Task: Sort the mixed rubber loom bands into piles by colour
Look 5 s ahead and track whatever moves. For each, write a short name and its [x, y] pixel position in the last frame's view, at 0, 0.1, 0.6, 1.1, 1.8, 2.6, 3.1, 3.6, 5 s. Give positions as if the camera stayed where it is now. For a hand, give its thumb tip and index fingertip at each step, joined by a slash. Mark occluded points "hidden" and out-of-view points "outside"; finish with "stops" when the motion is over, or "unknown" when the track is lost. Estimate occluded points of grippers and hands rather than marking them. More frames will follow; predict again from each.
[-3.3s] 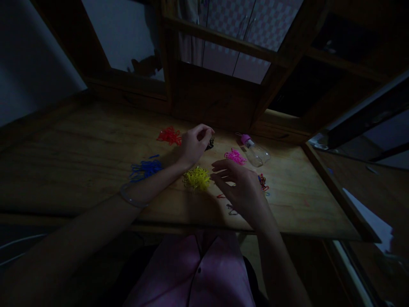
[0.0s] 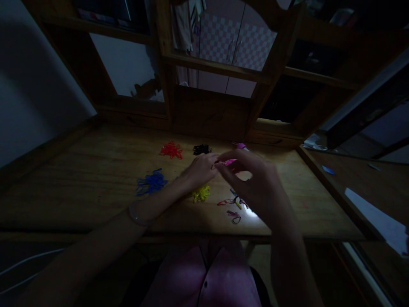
right hand: [219, 166]/[217, 164] [254, 171]/[251, 168] [254, 182]/[248, 181] [269, 188]/[265, 178] [254, 192]/[252, 188] [258, 185]/[256, 181] [252, 170]/[250, 166] [253, 167]/[249, 162] [267, 185]/[262, 189]

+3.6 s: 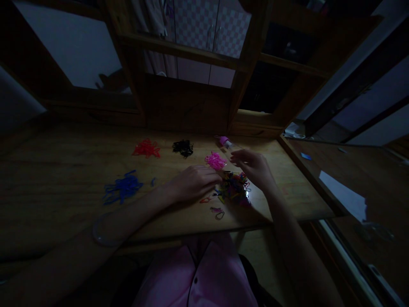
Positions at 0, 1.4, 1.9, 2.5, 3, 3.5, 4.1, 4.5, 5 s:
right hand: [235, 160]/[231, 155] [250, 177]/[245, 182] [248, 190]/[244, 187] [233, 177]/[227, 177] [229, 178]/[223, 179] [242, 175]/[241, 171] [242, 179]/[238, 178] [245, 177]/[240, 174] [241, 179]/[240, 177]

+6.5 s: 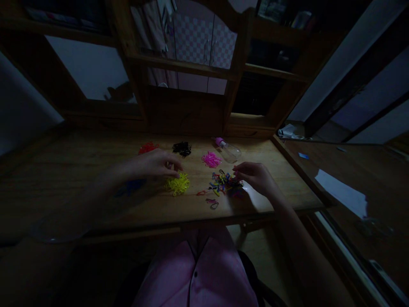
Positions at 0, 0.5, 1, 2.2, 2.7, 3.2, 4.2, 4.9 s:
left hand: [181, 174]/[184, 172] [221, 178]/[227, 179] unknown
right hand: [235, 174]/[233, 172] [252, 168]/[247, 166] [254, 169]/[250, 167] [254, 170]/[249, 168] [254, 170]/[249, 168] [248, 173]/[246, 170] stops

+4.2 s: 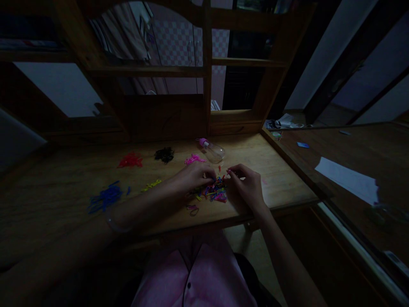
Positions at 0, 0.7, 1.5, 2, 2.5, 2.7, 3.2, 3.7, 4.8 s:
blue loom band: hidden hidden [206, 176] [135, 178] [126, 190] hidden hidden hidden hidden
left hand: [214, 181]/[216, 182] [211, 175]/[216, 176] [206, 179]/[204, 177] [136, 182]/[141, 184] unknown

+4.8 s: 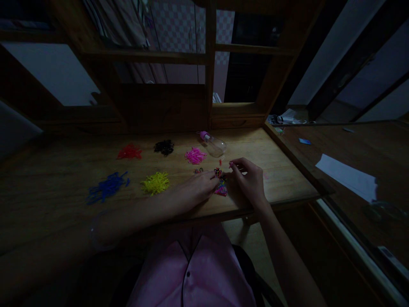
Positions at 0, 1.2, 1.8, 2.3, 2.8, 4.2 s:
blue loom band: hidden [211, 182] [108, 181] hidden hidden hidden
left hand: [213, 190]/[224, 188] [205, 186]/[209, 185] [112, 180]/[111, 181] [122, 173]/[124, 174] [196, 185]/[202, 188] [195, 172]/[196, 173]

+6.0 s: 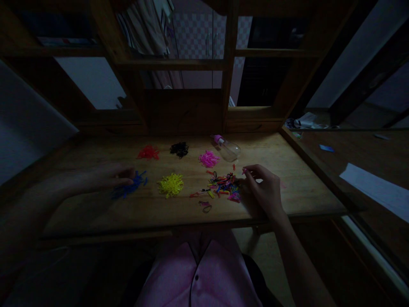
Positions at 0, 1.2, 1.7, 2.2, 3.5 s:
left hand: [134, 178]/[130, 177] [240, 195]/[239, 196] [229, 188]/[230, 188] [235, 193]/[240, 193] [159, 203]/[164, 196]
right hand: [247, 171]/[243, 171] [248, 171]/[244, 170] [248, 171]/[244, 170] [248, 171]/[243, 171] [215, 211]/[209, 212]

